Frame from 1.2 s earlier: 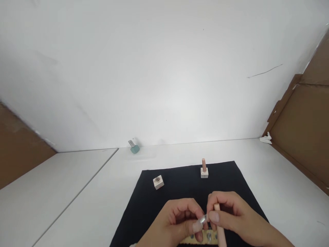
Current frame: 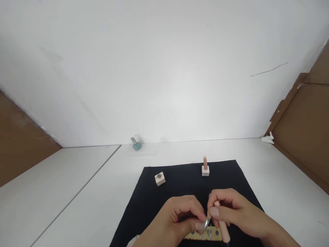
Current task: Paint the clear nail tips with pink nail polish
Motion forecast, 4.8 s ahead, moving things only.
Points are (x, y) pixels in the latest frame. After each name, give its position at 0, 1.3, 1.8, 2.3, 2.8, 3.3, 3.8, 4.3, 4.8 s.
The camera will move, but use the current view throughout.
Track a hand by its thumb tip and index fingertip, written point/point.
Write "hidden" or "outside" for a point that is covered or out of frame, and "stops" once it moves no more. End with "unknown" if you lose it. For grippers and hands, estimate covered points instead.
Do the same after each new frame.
pink nail polish brush cap: (223, 225) (221, 199) (226, 190) (220, 205) (224, 187) (221, 192) (231, 177) (236, 188) (232, 187)
clear nail tip on stand: (206, 223) (207, 207) (207, 209) (209, 211) (210, 215) (210, 215) (195, 222) (212, 227) (223, 231)
left hand: (210, 228)/(210, 231) (207, 213)/(206, 215) (206, 214)/(208, 218) (207, 213)/(212, 222) (207, 216)/(213, 223) (205, 212)/(212, 224) (199, 222)/(196, 230) unknown
right hand: (206, 213)/(211, 219) (220, 189)/(219, 194) (222, 187)/(222, 192) (216, 196)/(218, 204) (219, 184)/(221, 191) (217, 184)/(218, 192) (229, 170)/(229, 176) (233, 179)/(233, 186) (228, 179)/(228, 186)

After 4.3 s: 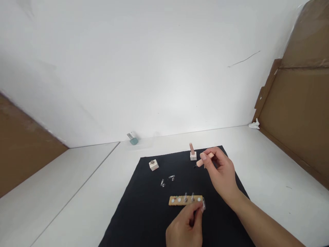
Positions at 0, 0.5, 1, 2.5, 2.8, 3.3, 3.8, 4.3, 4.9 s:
pink nail polish brush cap: (205, 160) (203, 160) (202, 162) (204, 159) (208, 155) (211, 153) (210, 151) (197, 168) (189, 174)
open white square polish bottle: (154, 165) (154, 165) (154, 165) (154, 165) (154, 165) (154, 165) (153, 164) (178, 171) (180, 176)
clear nail tip on stand: (188, 192) (202, 198) (201, 198) (199, 198) (199, 198) (200, 183) (196, 182) stops
yellow nail tip holder strip: (186, 200) (186, 200) (186, 200) (186, 200) (187, 199) (190, 190) stops
right hand: (202, 152)/(203, 158) (200, 154)/(201, 161) (199, 156)/(199, 161) (201, 152)/(202, 158) (205, 148)/(207, 154) (208, 146)/(210, 151) (210, 145)/(210, 150) (199, 167)/(198, 167) (190, 174)/(189, 172)

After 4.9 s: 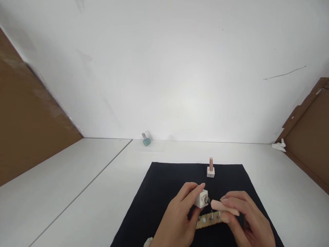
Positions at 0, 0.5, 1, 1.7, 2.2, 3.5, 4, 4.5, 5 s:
pink nail polish brush cap: (225, 208) (222, 194) (222, 195) (222, 196) (221, 197) (220, 196) (219, 197) stops
open white square polish bottle: (202, 199) (202, 199) (202, 200) (204, 204) (203, 204) (204, 204) (203, 202) (205, 205) (203, 202)
right hand: (227, 208)/(224, 204) (225, 191)/(219, 187) unknown

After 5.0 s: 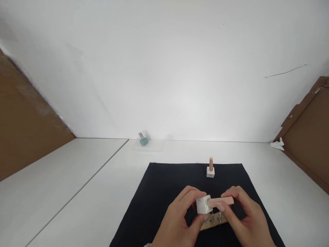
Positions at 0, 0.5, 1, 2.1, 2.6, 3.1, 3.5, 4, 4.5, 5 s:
pink nail polish brush cap: (221, 202) (222, 200) (232, 194) (247, 178) (247, 180) (247, 182) (244, 182) (244, 183) (238, 195) (228, 209)
open white square polish bottle: (204, 204) (205, 210) (201, 204) (166, 176) stops
clear nail tip on stand: hidden hidden hidden (190, 200) (190, 200) (187, 199) (189, 195) (197, 204) (210, 204) (208, 212)
left hand: (200, 215)/(209, 203) (205, 221)/(209, 209) (201, 208)/(202, 200) (153, 166)/(148, 184) (175, 213)/(176, 214) (185, 208)/(187, 202) (187, 201)/(190, 200) (193, 206)/(199, 211) (210, 209)/(214, 214) (204, 210)/(213, 217)
right hand: (219, 201)/(222, 204) (222, 196)/(218, 196) (234, 193)/(230, 189) (254, 173)/(245, 175) (255, 174)/(245, 175) (255, 175)/(243, 176) (249, 175)/(240, 177) (249, 176)/(239, 178) (244, 188)/(235, 184) (232, 206)/(224, 198)

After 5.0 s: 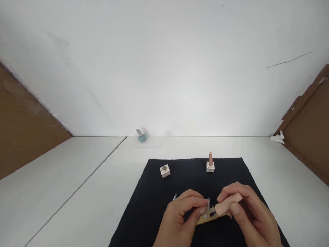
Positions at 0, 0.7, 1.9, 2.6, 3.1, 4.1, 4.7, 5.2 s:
pink nail polish brush cap: (228, 204) (229, 189) (228, 194) (228, 193) (222, 201) (228, 194) (222, 216) (220, 219)
clear nail tip on stand: (208, 207) (212, 211) (212, 212) (212, 212) (212, 214) (212, 212) (207, 203) (210, 211)
left hand: (203, 204)/(213, 211) (207, 213)/(213, 219) (205, 211)/(213, 219) (205, 212)/(213, 218) (206, 213)/(214, 221) (208, 215)/(213, 222) (201, 205)/(207, 211) (204, 209)/(211, 218)
right hand: (233, 201)/(224, 193) (232, 189)/(227, 183) (229, 189)/(223, 186) (228, 189)/(223, 184) (222, 195)/(218, 191) (227, 189)/(223, 187) (216, 214)/(208, 191) (211, 215)/(208, 212)

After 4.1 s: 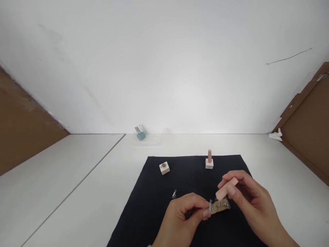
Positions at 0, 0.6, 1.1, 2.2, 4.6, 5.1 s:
pink nail polish brush cap: (227, 189) (221, 210) (219, 213) hidden hidden (233, 193)
clear nail tip on stand: (211, 207) (205, 199) (209, 205) (208, 211) hidden hidden
left hand: (207, 209)/(212, 216) (200, 200)/(206, 206) (203, 204)/(210, 212) (211, 215)/(207, 216) unknown
right hand: (226, 184)/(222, 182) (215, 208)/(207, 186) (210, 209)/(207, 207) unknown

